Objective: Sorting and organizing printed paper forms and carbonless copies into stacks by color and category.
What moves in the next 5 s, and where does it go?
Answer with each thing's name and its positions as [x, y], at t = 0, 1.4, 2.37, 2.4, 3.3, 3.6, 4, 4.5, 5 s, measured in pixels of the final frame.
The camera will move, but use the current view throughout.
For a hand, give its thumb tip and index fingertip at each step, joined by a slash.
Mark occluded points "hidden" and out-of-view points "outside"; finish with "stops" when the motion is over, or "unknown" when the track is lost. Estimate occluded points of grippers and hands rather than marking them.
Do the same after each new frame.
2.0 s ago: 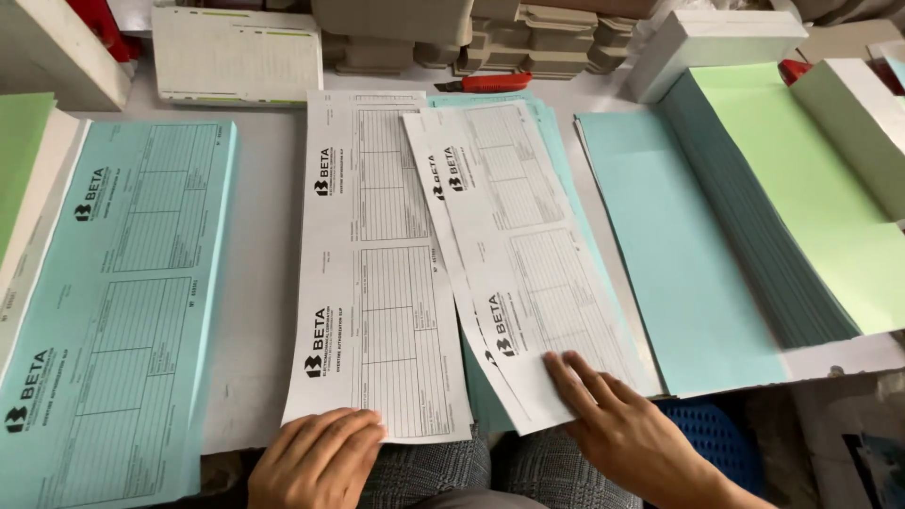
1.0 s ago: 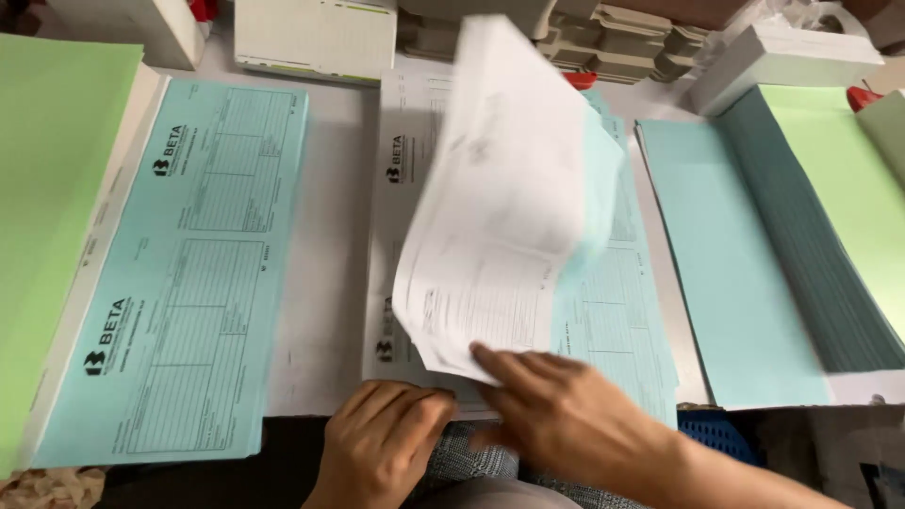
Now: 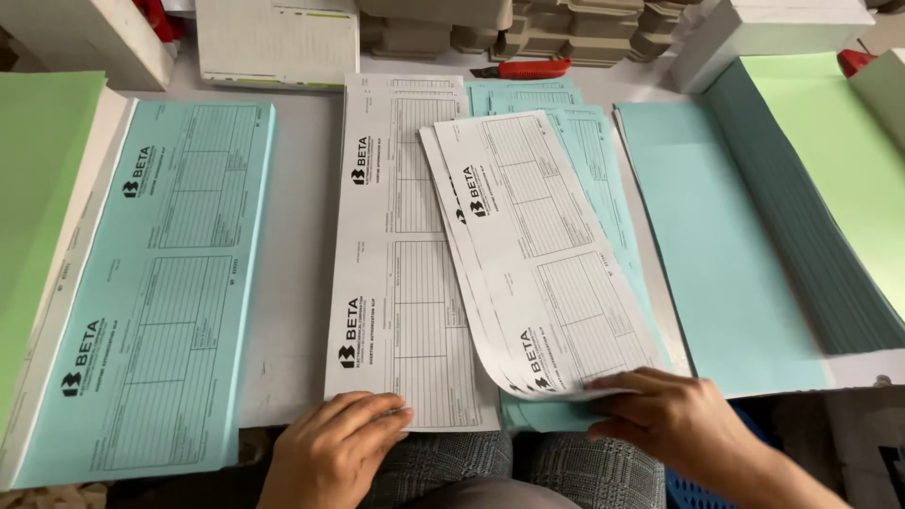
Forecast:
bundle of collated white and blue forms: [537, 262] [504, 260] [638, 221] [656, 206] [513, 300] [534, 292] [542, 257] [468, 204] [442, 237]
left hand: [394, 436]/[401, 415] [411, 442]/[403, 397] [393, 421]/[408, 403] [395, 420]/[408, 402] [416, 438]/[417, 403] [397, 436]/[407, 420] [401, 432]/[402, 419] [417, 420]/[419, 402] [437, 423]/[409, 387]
right hand: [604, 428]/[599, 415] [587, 365]/[552, 324] [729, 255]/[717, 241] [725, 243]/[717, 219] [602, 452]/[595, 438] [612, 460]/[620, 447] [635, 385]/[637, 359] [494, 393]/[491, 348] [560, 338]/[549, 324]

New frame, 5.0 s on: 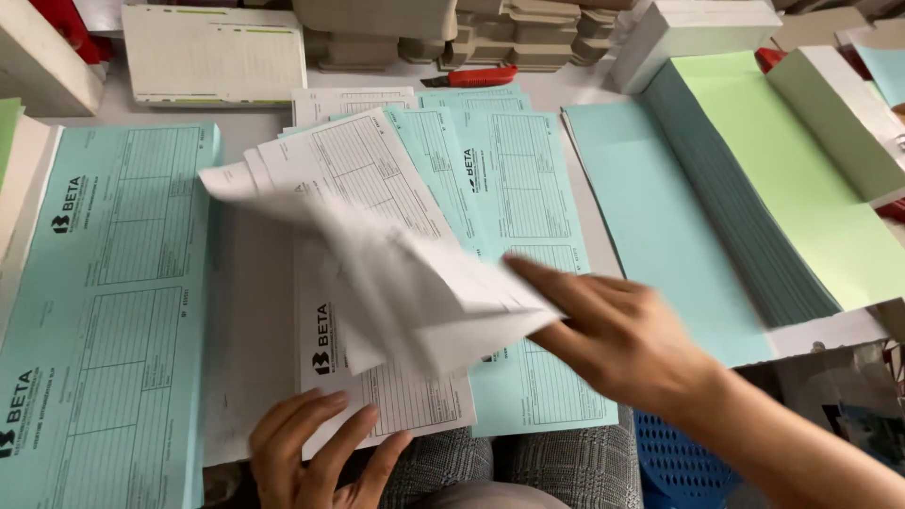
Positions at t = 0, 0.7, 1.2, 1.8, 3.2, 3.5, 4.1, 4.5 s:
bundle of collated white and blue forms: [396, 247] [493, 262] [579, 183] [447, 263] [525, 268] [551, 254] [427, 262] [485, 301]
left hand: [407, 439]/[374, 405] [376, 449]/[383, 431] [373, 441]/[383, 423] [418, 453]/[402, 411] [372, 439]/[387, 425] [378, 436]/[387, 417] [404, 433]/[384, 422] [374, 450]/[380, 418]
right hand: [522, 339]/[510, 326] [574, 423]/[569, 403] [632, 246]/[616, 176] [565, 359]/[529, 352] [593, 351]/[587, 331] [625, 300]/[619, 256] [460, 442]/[453, 407] [549, 459]/[536, 437]

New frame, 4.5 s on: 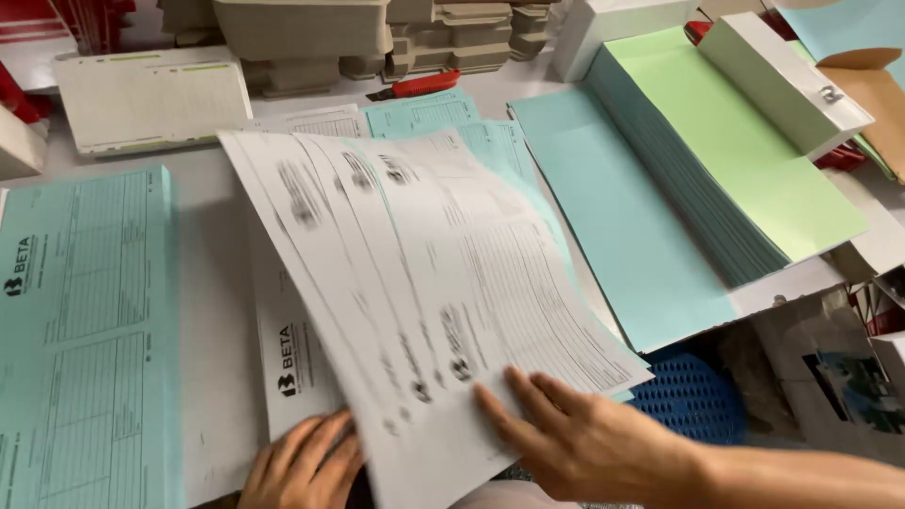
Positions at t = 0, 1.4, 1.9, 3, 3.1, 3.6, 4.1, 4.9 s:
bundle of collated white and blue forms: [438, 297] [454, 248] [444, 238] [326, 277] [324, 242] [451, 288] [438, 264] [309, 248]
left hand: [356, 460]/[358, 428] [445, 455]/[417, 393] [491, 358]/[475, 319] [357, 433]/[337, 415] [382, 452]/[352, 429] [347, 459]/[347, 434] [350, 462]/[346, 445] [360, 449]/[351, 433]
right hand: [515, 442]/[502, 422] [541, 368]/[538, 356] [565, 356]/[553, 329] [393, 419]/[375, 411] [445, 311]/[394, 281] [531, 453]/[527, 434] [529, 376]/[520, 362] [390, 426]/[372, 383]

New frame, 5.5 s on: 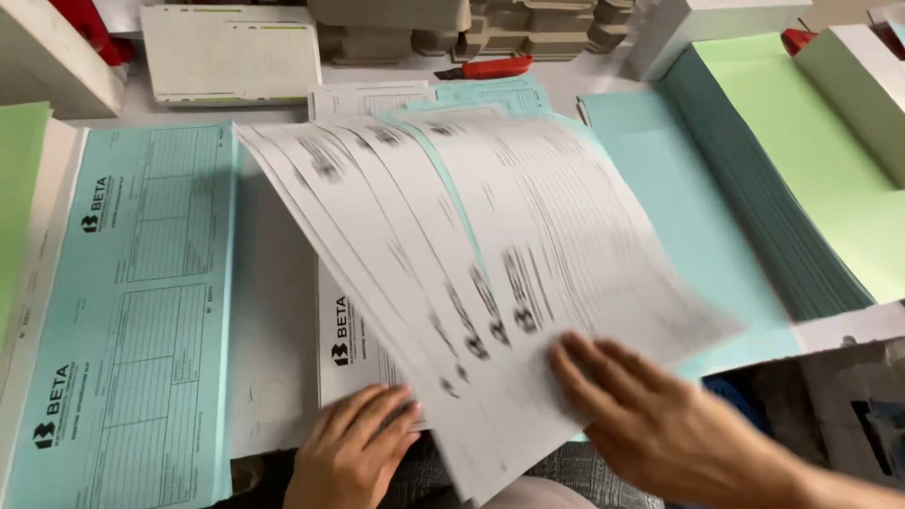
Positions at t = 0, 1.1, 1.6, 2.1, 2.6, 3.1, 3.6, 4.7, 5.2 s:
bundle of collated white and blue forms: [495, 276] [513, 259] [517, 259] [575, 166] [533, 250] [421, 234] [515, 307] [572, 246] [478, 206]
left hand: [408, 437]/[401, 416] [410, 420]/[406, 412] [414, 421]/[406, 412] [421, 426]/[416, 413] [407, 413]/[405, 402] [431, 420]/[439, 405] [483, 458]/[489, 416] [517, 467]/[522, 399] [377, 224]/[283, 179]
right hand: [587, 427]/[592, 411] [610, 394]/[610, 387] [615, 354]/[611, 350] [636, 229]/[641, 187] [606, 318]/[599, 290] [484, 404]/[469, 354] [611, 397]/[568, 387] [685, 305]/[672, 274] unknown

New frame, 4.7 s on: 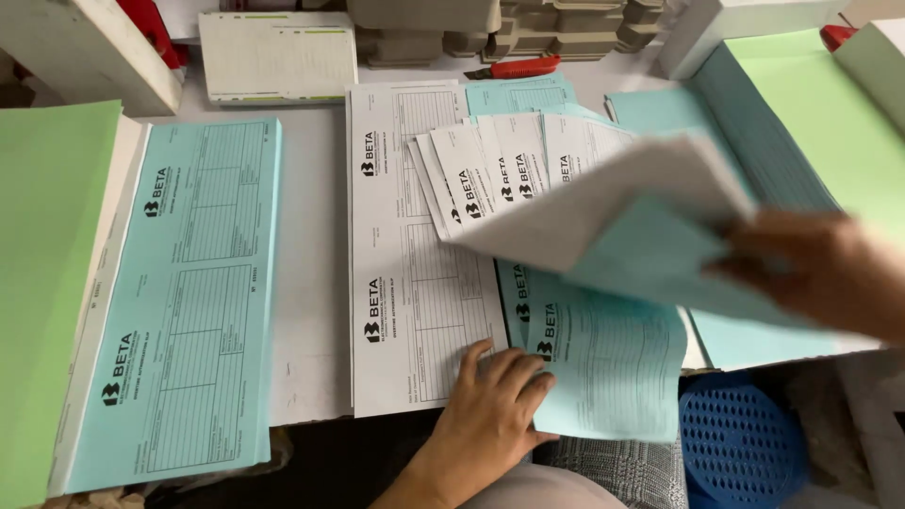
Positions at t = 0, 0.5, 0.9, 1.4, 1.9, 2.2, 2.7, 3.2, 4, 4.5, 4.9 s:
bundle of collated white and blue forms: [601, 226] [480, 173] [419, 146] [531, 200] [553, 223] [560, 205] [556, 271] [593, 237] [641, 288] [573, 246] [544, 261]
left hand: [544, 441]/[550, 375] [412, 201]/[327, 163] [219, 196]/[145, 158] [309, 254]/[209, 210] [374, 308]/[257, 247] [379, 322]/[264, 256] [369, 282]/[348, 255] [279, 318]/[286, 282] [365, 326]/[290, 259] [339, 299]/[308, 273] [341, 286]/[307, 269]

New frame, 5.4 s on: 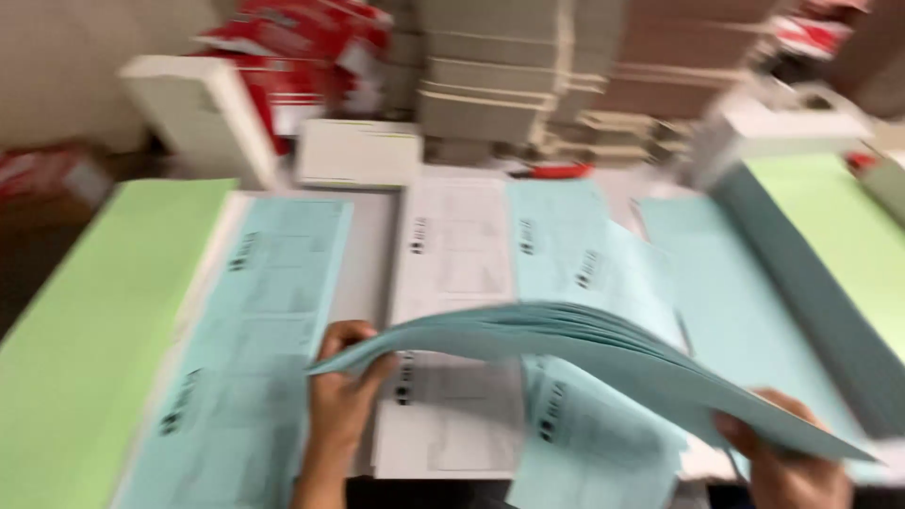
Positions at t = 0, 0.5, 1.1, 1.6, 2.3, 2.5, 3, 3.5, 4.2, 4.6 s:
bundle of collated white and blue forms: [580, 353] [628, 332] [768, 325] [717, 327] stops
thin set of white and blue forms: hidden hidden [440, 323] [440, 323] [441, 326] [445, 317] [471, 294] [617, 323] [476, 300] [538, 344]
left hand: [403, 360]/[382, 339] [478, 342]/[431, 287] [600, 452]/[572, 389] [576, 469]/[574, 457] [343, 448]/[345, 450] [369, 437]/[375, 447] [438, 507]/[435, 435] [420, 492]/[422, 475] [438, 470]/[429, 453] [438, 489]/[444, 453]
right hand: [707, 416]/[718, 395] [753, 439]/[744, 442] [809, 435]/[856, 435] [730, 441]/[731, 453] [435, 477]/[429, 448] [449, 450]/[442, 435] [550, 401]/[550, 366] [644, 494]/[623, 477] [464, 483]/[454, 437] [599, 503]/[589, 477]

